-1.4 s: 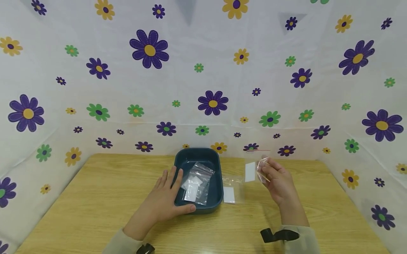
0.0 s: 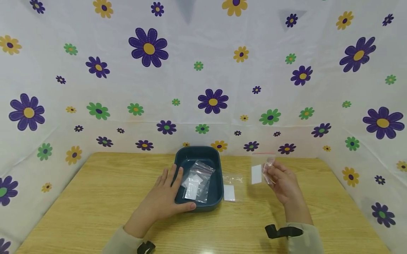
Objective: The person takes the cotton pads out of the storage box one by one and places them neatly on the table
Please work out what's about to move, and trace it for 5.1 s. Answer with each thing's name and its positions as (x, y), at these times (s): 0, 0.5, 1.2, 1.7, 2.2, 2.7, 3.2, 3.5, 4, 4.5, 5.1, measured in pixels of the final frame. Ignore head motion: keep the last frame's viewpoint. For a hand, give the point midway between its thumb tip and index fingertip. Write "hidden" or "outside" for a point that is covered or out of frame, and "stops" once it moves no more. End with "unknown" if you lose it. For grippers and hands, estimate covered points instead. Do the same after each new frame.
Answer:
clear zip bag with white cotton pad: (262, 170) (261, 173) (260, 181) (259, 184) (258, 186) (257, 187) (255, 188) (255, 189) (249, 189) (249, 189) (256, 190)
right hand: (256, 162) (255, 165) (254, 170) (254, 174) (255, 176) (255, 176) (255, 177) (255, 177) (251, 179) (250, 180) (256, 182)

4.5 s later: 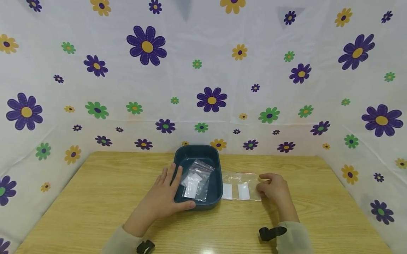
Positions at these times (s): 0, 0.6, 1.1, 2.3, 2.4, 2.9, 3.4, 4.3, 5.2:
right hand: (250, 179) (256, 180) (255, 180) (239, 168) (238, 168) (231, 167) (222, 163) (197, 166) (192, 165)

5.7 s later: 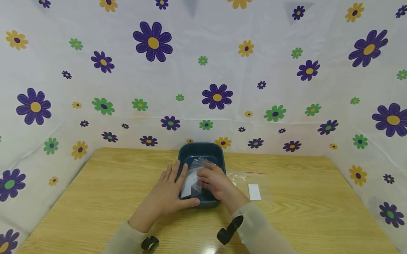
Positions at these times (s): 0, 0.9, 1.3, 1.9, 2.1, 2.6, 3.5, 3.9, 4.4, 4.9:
clear zip bag with white cotton pad: (193, 179) (198, 176) (203, 172) (217, 175) (219, 174) (229, 173) (262, 173) (270, 173) (275, 172) (278, 172)
right hand: (194, 166) (193, 165) (200, 161) (215, 163) (218, 163) (227, 162) (258, 161) (266, 161) (270, 161) (273, 161)

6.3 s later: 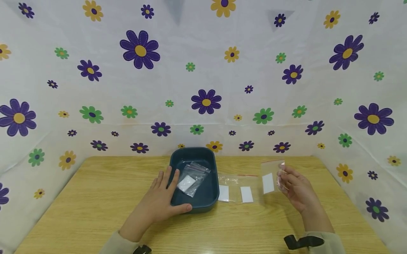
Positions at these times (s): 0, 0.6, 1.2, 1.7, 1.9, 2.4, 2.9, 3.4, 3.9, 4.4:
clear zip bag with white cotton pad: (273, 177) (273, 179) (273, 181) (273, 183) (273, 185) (273, 187) stops
right hand: (267, 166) (267, 168) (268, 170) (268, 172) (269, 173) (268, 174) (268, 175) (269, 177) (272, 179) (274, 180)

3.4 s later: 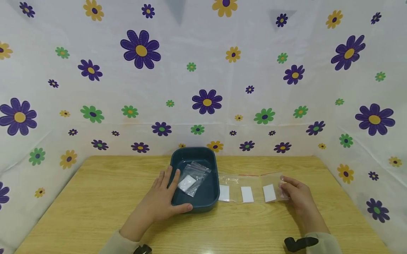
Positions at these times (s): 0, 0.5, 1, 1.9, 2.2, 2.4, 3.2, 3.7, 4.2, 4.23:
right hand: (269, 177) (272, 179) (275, 180) (271, 176) (264, 172) (258, 172) (233, 167) (216, 166) (204, 165) (204, 165)

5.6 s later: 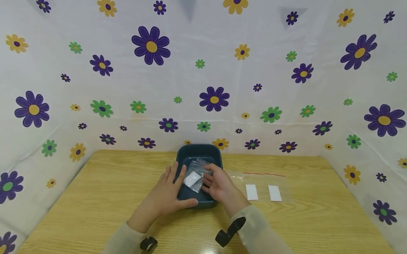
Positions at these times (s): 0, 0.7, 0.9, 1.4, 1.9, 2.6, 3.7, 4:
clear zip bag with white cotton pad: (197, 176) (196, 175) (195, 175) (194, 173) (195, 169) (222, 168) (255, 170) (264, 168)
right hand: (201, 165) (199, 164) (195, 165) (192, 166) (195, 160) (219, 161) (250, 163) (258, 161)

